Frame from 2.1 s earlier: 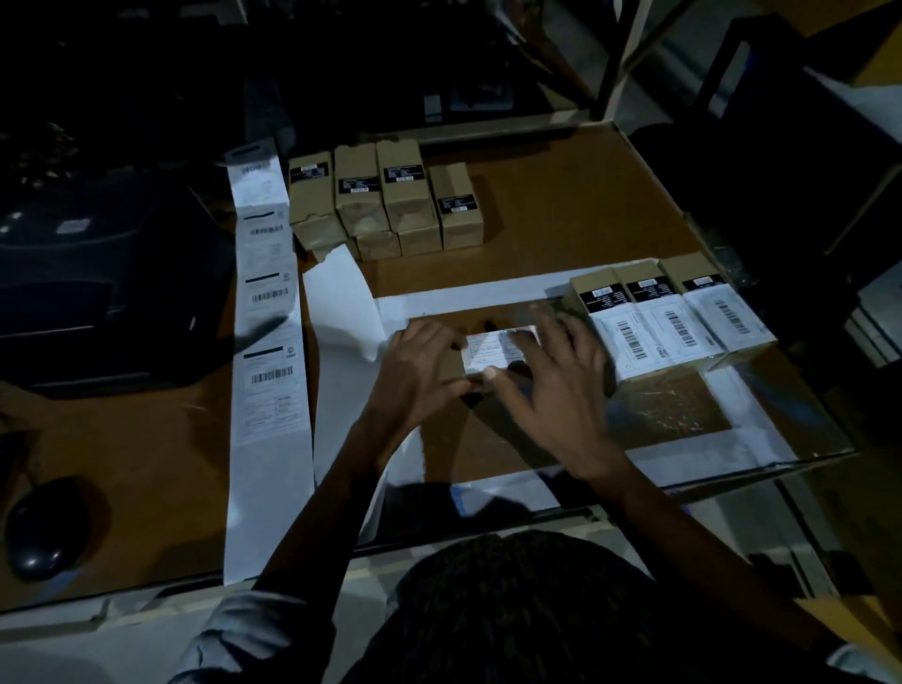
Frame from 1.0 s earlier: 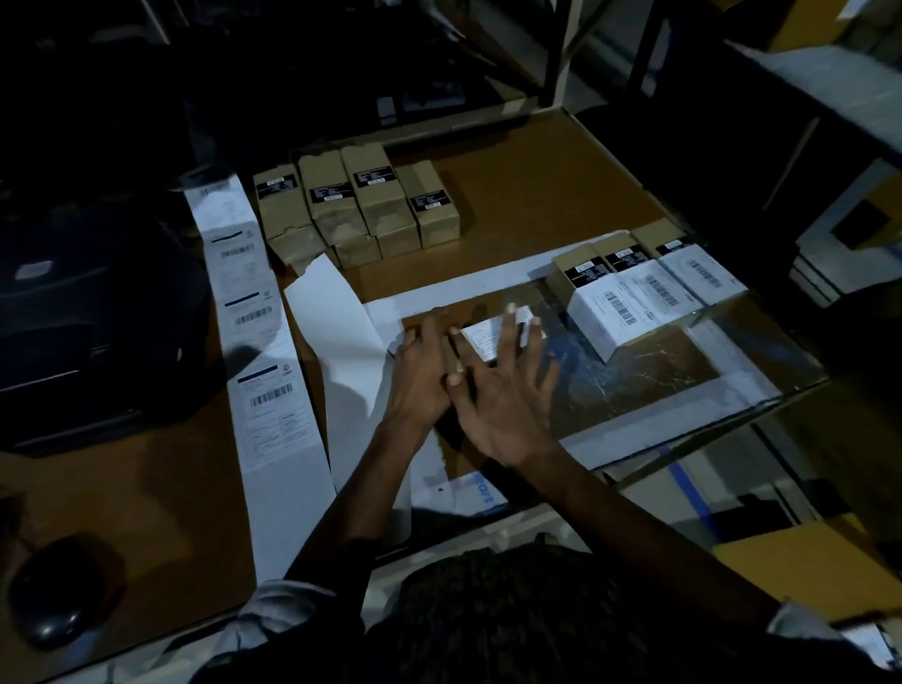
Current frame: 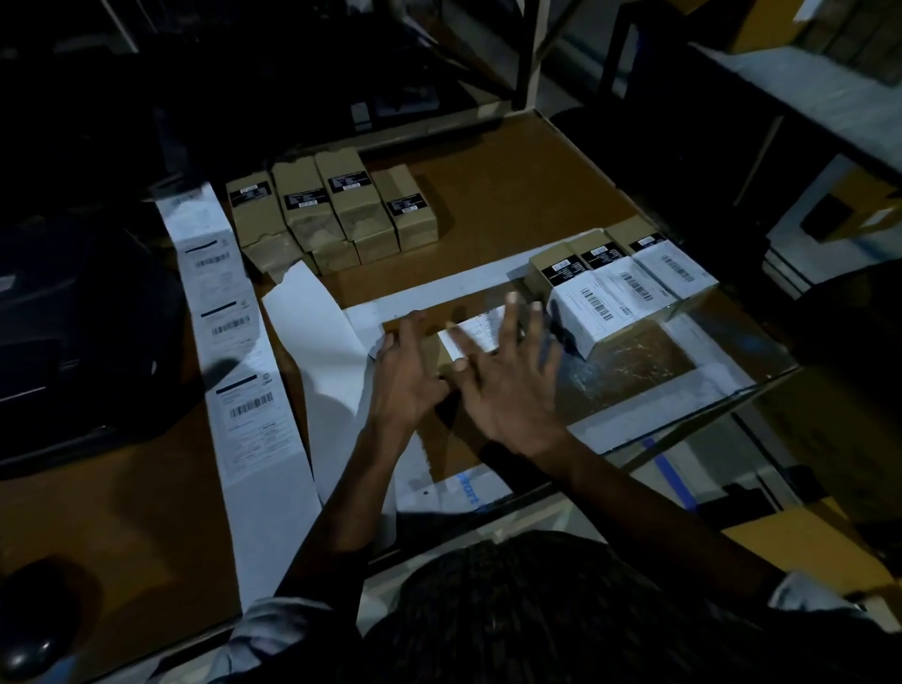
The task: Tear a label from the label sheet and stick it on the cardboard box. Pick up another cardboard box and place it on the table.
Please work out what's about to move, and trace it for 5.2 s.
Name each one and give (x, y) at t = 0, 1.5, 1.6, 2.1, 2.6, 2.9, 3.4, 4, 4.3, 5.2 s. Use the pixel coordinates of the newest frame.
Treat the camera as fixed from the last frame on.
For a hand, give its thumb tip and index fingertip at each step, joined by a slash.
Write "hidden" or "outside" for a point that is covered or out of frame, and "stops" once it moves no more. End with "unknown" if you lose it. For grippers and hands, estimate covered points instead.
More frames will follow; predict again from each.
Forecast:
small cardboard box: (468, 340) (483, 323) (490, 324) (509, 317) (539, 307) (541, 302) (539, 289) stops
left hand: (464, 370)/(423, 315) (446, 351)/(416, 314) (453, 335)/(424, 322) (505, 325)/(490, 298) (536, 311)/(523, 285) (532, 308)/(520, 284) (416, 306)/(414, 293) (400, 351)/(377, 301) stops
right hand: (455, 356)/(457, 316) (504, 358)/(535, 310) (509, 371)/(537, 322) (522, 366)/(551, 332) (545, 359)/(576, 324) (541, 352)/(575, 318) (480, 311)/(483, 302) (406, 250)/(428, 220) (405, 232)/(424, 207) (403, 229)/(414, 194)

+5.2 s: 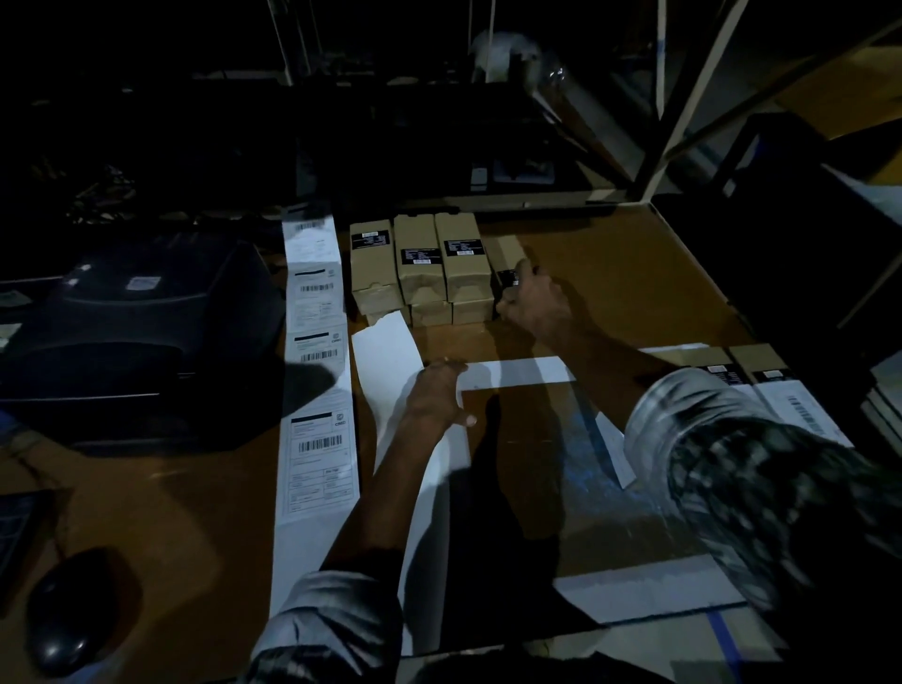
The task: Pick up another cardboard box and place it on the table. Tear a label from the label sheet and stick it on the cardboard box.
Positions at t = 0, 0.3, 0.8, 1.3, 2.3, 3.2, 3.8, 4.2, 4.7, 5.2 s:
small cardboard box: (507, 268) (521, 287) (538, 402) (502, 467) (534, 465) (510, 476) stops
white barcode shipping label: (318, 460) (318, 460) (318, 460) (318, 460) (318, 460) (319, 456) (312, 443) (309, 437) (318, 436) (335, 431)
left hand: (470, 423)/(460, 365) (482, 415)/(456, 351) (558, 465)/(522, 400) (499, 542)/(474, 462) (489, 445)/(494, 440) (315, 509)/(322, 477) (329, 503)/(327, 478) (319, 490)/(326, 492) (324, 483)/(324, 501) (321, 453)/(321, 461)
right hand: (502, 302)/(520, 270) (506, 295)/(540, 274) (513, 412)/(568, 385) (542, 440)/(559, 420) (566, 482)/(580, 435) (341, 519)/(346, 509) (328, 523)/(329, 505) (329, 514)/(325, 498) (324, 515)/(342, 483) (345, 542)/(337, 514)

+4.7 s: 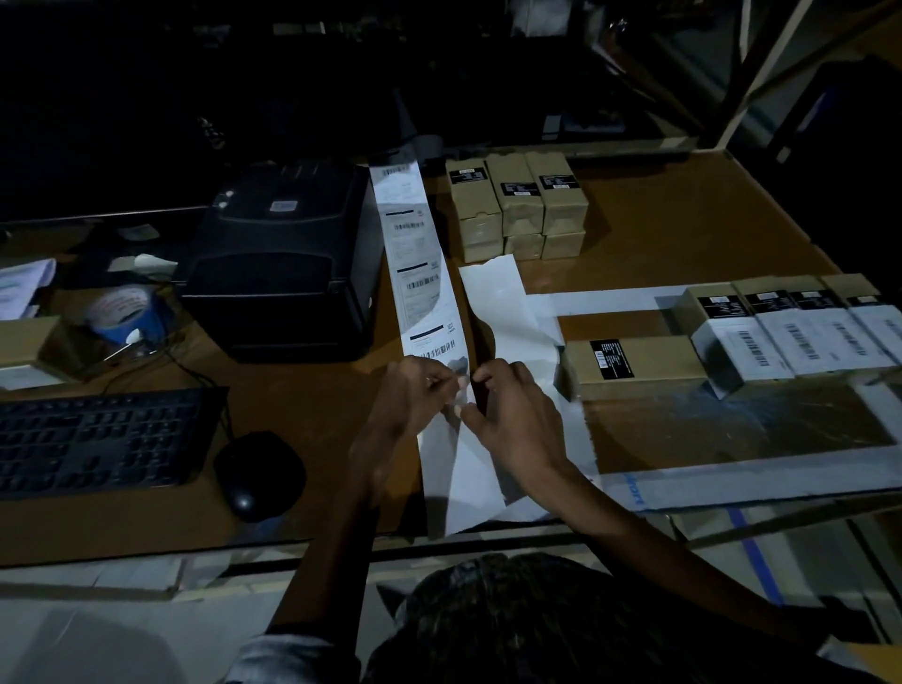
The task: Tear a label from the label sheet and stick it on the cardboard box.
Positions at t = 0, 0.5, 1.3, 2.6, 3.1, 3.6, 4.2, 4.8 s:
long strip of barcode labels: (431, 334) (437, 329) (446, 339) (441, 350) stops
white barcode shipping label: (435, 348) (448, 346) (399, 267) (583, 349) (703, 379) (675, 361) (658, 364) (653, 370)
left hand: (452, 382)/(453, 397) (447, 357)/(447, 365) (373, 215)/(381, 222) (598, 283)/(580, 262) (736, 312)/(722, 320) (697, 298)/(689, 311) (676, 308)/(664, 316) (666, 319)/(654, 321)
right hand: (461, 404)/(474, 378) (472, 433)/(461, 411) (486, 432)/(449, 384) (597, 383)/(588, 365) (712, 413)/(702, 406) (694, 390)/(688, 404) (670, 389)/(665, 400) (663, 392)/(662, 410)

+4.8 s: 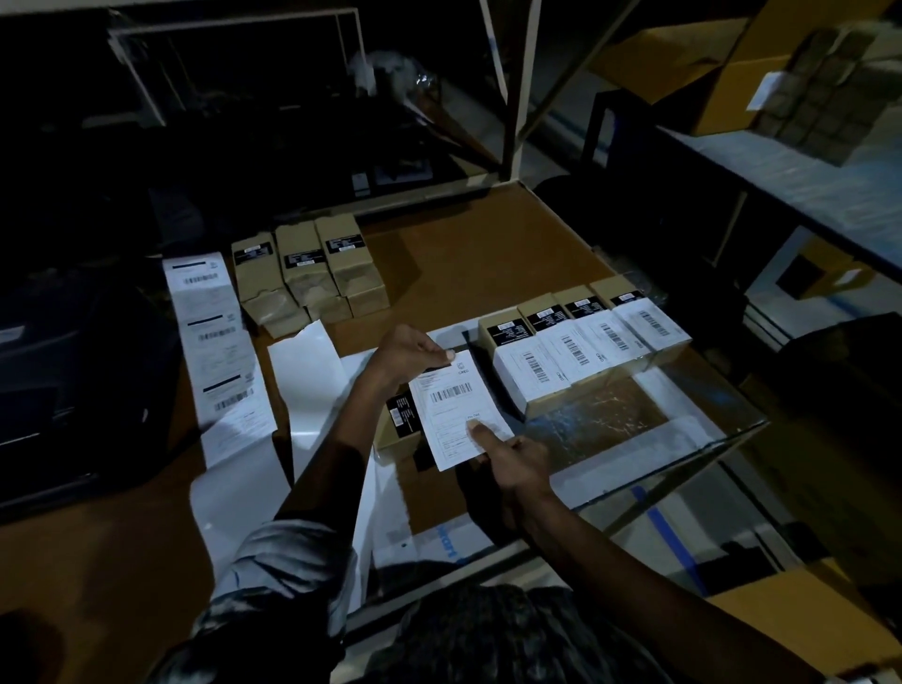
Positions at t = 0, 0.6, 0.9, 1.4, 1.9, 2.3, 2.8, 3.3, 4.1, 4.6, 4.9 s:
small cardboard box: (402, 419) (402, 419) (402, 419) (402, 419) (402, 419) (402, 419) (402, 419) (411, 405) (418, 398) stops
white barcode shipping label: (459, 408) (458, 410) (457, 410) (457, 412) (457, 412) (459, 413) (459, 412) (458, 413) (440, 394) (445, 409) (442, 394)
left hand: (453, 359)/(446, 362) (452, 359)/(445, 363) (452, 361)/(443, 364) (452, 362)/(445, 364) (453, 365)/(444, 366) (451, 368)/(444, 369) (461, 377)/(434, 365) (428, 371)/(397, 390) (384, 381)/(379, 380) stops
right hand: (462, 431)/(468, 447) (461, 428)/(466, 443) (456, 432)/(461, 446) (459, 435)/(463, 445) (463, 435)/(467, 447) (458, 430)/(466, 446) (466, 434)/(473, 446) (468, 426)/(479, 440) (416, 427)/(423, 383) (449, 407)/(454, 367) (412, 423)/(419, 382)

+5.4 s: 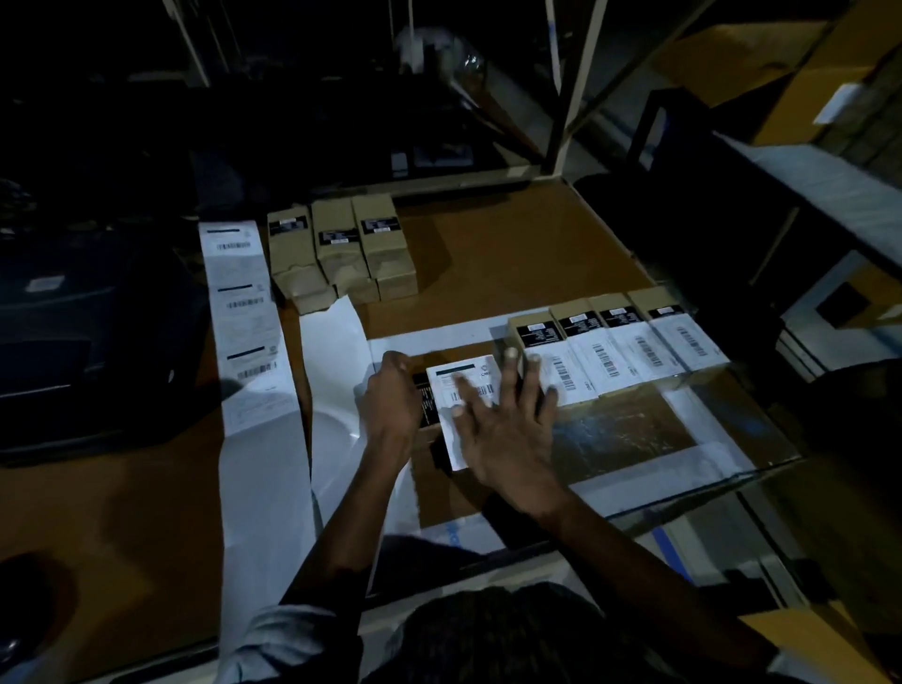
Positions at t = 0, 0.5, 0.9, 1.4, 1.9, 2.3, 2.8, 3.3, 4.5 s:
small cardboard box: (445, 395) (463, 395) (463, 398) (456, 402) (455, 402) (454, 403) (456, 403) (455, 402) (464, 412)
white barcode shipping label: (467, 399) (479, 409) (479, 416) stops
left hand: (409, 376)/(406, 365) (442, 370)/(442, 358) (458, 371)/(458, 368) (442, 374)/(436, 373) (435, 374)/(431, 376) (434, 373)/(432, 379) (432, 374)/(433, 384) (432, 373)/(428, 396) (456, 418)/(446, 386)
right hand: (456, 403)/(462, 366) (508, 380)/(497, 344) (489, 381)/(473, 369) (489, 373)/(476, 367) (472, 368)/(472, 366) (466, 367)/(471, 366) (469, 366)/(469, 365) (459, 370)/(456, 373) (516, 416)/(495, 380)

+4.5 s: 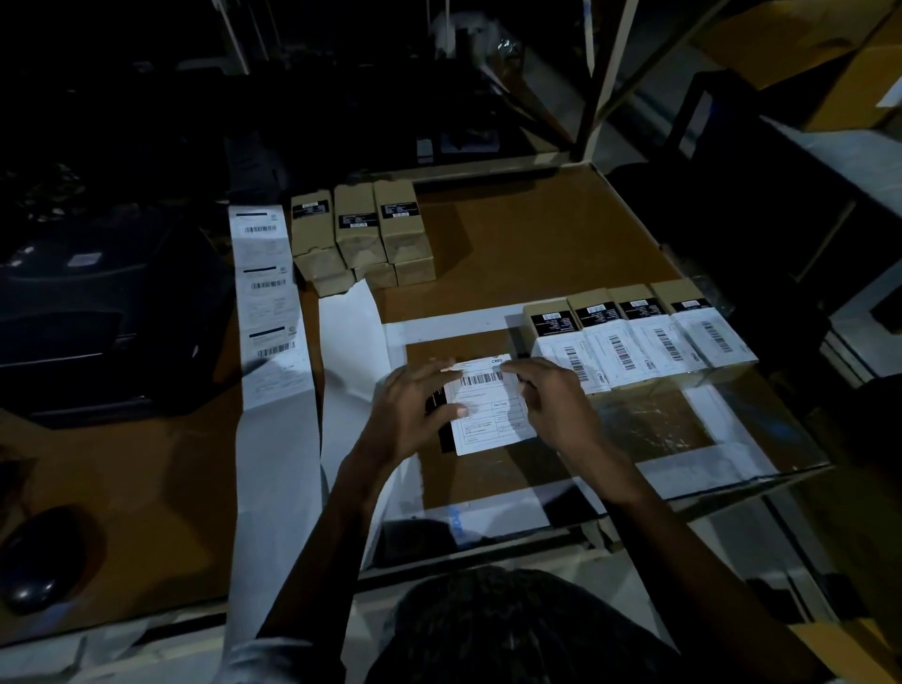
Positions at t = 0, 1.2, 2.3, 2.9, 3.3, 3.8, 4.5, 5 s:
small cardboard box: (472, 398) (464, 353) (463, 358) (462, 358) (467, 348) (457, 349) stops
white barcode shipping label: (488, 403) (469, 313) (463, 324) (468, 347) (473, 343) (471, 344) (464, 343) (460, 346)
left hand: (464, 403)/(456, 372) (462, 358)/(454, 290) (461, 364)/(467, 333) (474, 360)/(467, 334) (459, 361)/(456, 343) (454, 391)/(451, 376) (434, 347)/(428, 341) (431, 337)/(430, 328)
right hand: (524, 404)/(505, 367) (501, 343)/(498, 305) (483, 369)/(475, 328) (471, 373)/(471, 337) (491, 369)/(484, 349) (494, 374)/(488, 357) (438, 372)/(455, 331) (435, 369)/(463, 328)

